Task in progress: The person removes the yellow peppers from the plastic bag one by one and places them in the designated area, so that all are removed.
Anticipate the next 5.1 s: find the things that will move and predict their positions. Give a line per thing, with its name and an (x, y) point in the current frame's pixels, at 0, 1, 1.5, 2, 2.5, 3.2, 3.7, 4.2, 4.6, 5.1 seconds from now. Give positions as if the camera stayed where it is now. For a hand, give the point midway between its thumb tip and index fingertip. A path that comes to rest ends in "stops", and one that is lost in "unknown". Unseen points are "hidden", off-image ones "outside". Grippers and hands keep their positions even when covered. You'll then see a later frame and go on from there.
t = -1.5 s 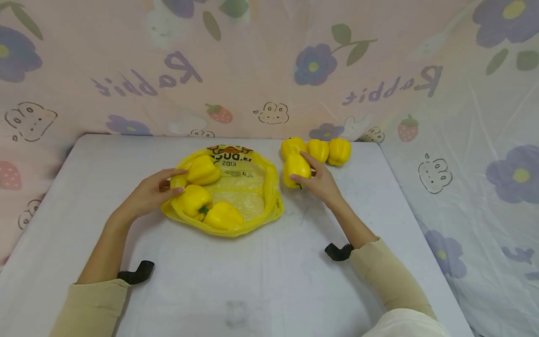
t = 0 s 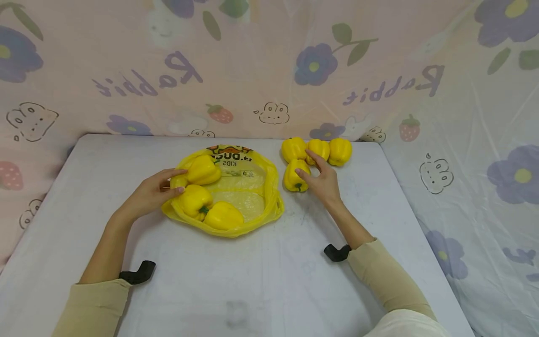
yellow bell pepper: (224, 216) (224, 216) (224, 216) (224, 216) (225, 217) (229, 214) (241, 201) (255, 188) (267, 178) (287, 169)
right hand: (303, 159) (265, 181) (244, 194) (229, 207) (227, 218) (231, 212) (242, 200) (258, 185) (272, 176) (293, 165)

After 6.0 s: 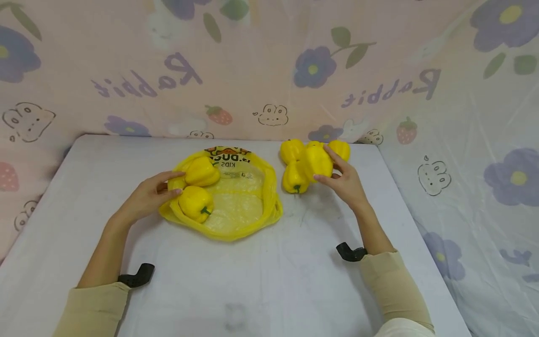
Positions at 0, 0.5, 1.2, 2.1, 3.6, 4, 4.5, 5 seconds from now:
yellow bell pepper: (317, 164) (325, 169) (320, 177) stops
right hand: (323, 161) (330, 166) (324, 174) (325, 173) (282, 166) (258, 172) (232, 186) (211, 194)

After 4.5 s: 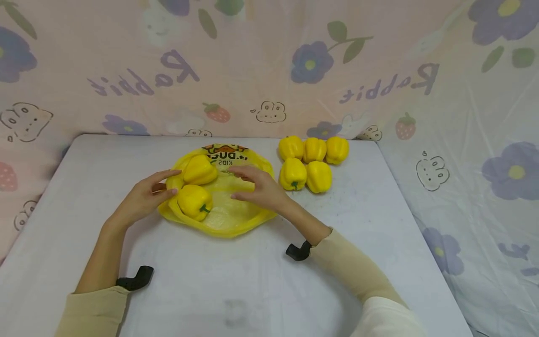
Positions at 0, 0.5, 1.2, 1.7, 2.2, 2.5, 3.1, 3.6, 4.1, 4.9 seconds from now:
yellow bell pepper: (195, 201) (195, 201) (195, 202) (198, 203) (211, 194) (222, 188) (242, 184) (265, 174) (282, 167) (308, 161)
right hand: (230, 183) (209, 192) (191, 197) (195, 201) (207, 191) (218, 184) (240, 178) (263, 169) (282, 162) (309, 156)

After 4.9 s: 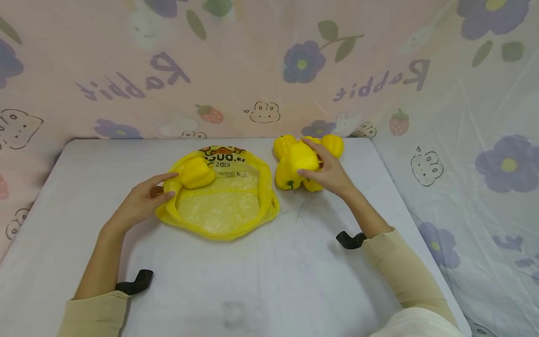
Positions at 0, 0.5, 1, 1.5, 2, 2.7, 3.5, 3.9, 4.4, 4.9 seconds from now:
yellow bell pepper: (302, 160) (315, 156) (326, 155) (336, 155) (341, 165) (338, 173) stops
right hand: (304, 155) (317, 151) (329, 149) (343, 150) (347, 158) (346, 167) (348, 160) (342, 154) (318, 153) (291, 157)

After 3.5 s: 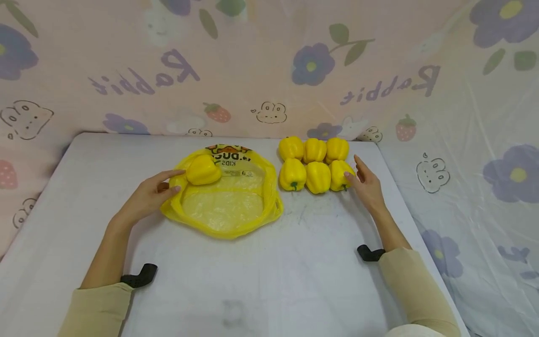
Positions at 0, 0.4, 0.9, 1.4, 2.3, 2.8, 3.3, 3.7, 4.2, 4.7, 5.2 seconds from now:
right hand: (353, 163) (348, 157) (324, 155) (297, 158) (252, 166) (232, 172) (218, 172) (210, 171) (204, 166) stops

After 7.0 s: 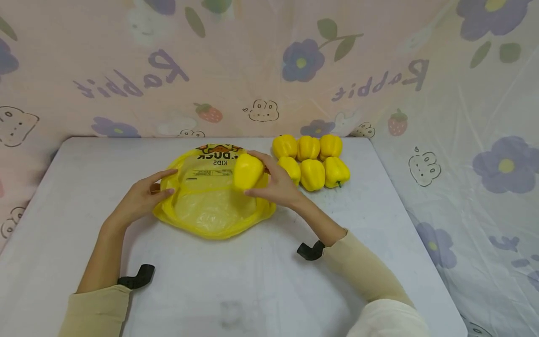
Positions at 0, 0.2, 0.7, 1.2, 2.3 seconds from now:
yellow bell pepper: (248, 172) (258, 174) (275, 188) (290, 197) (293, 202)
right hand: (247, 172) (258, 173) (277, 187) (292, 198) (297, 202)

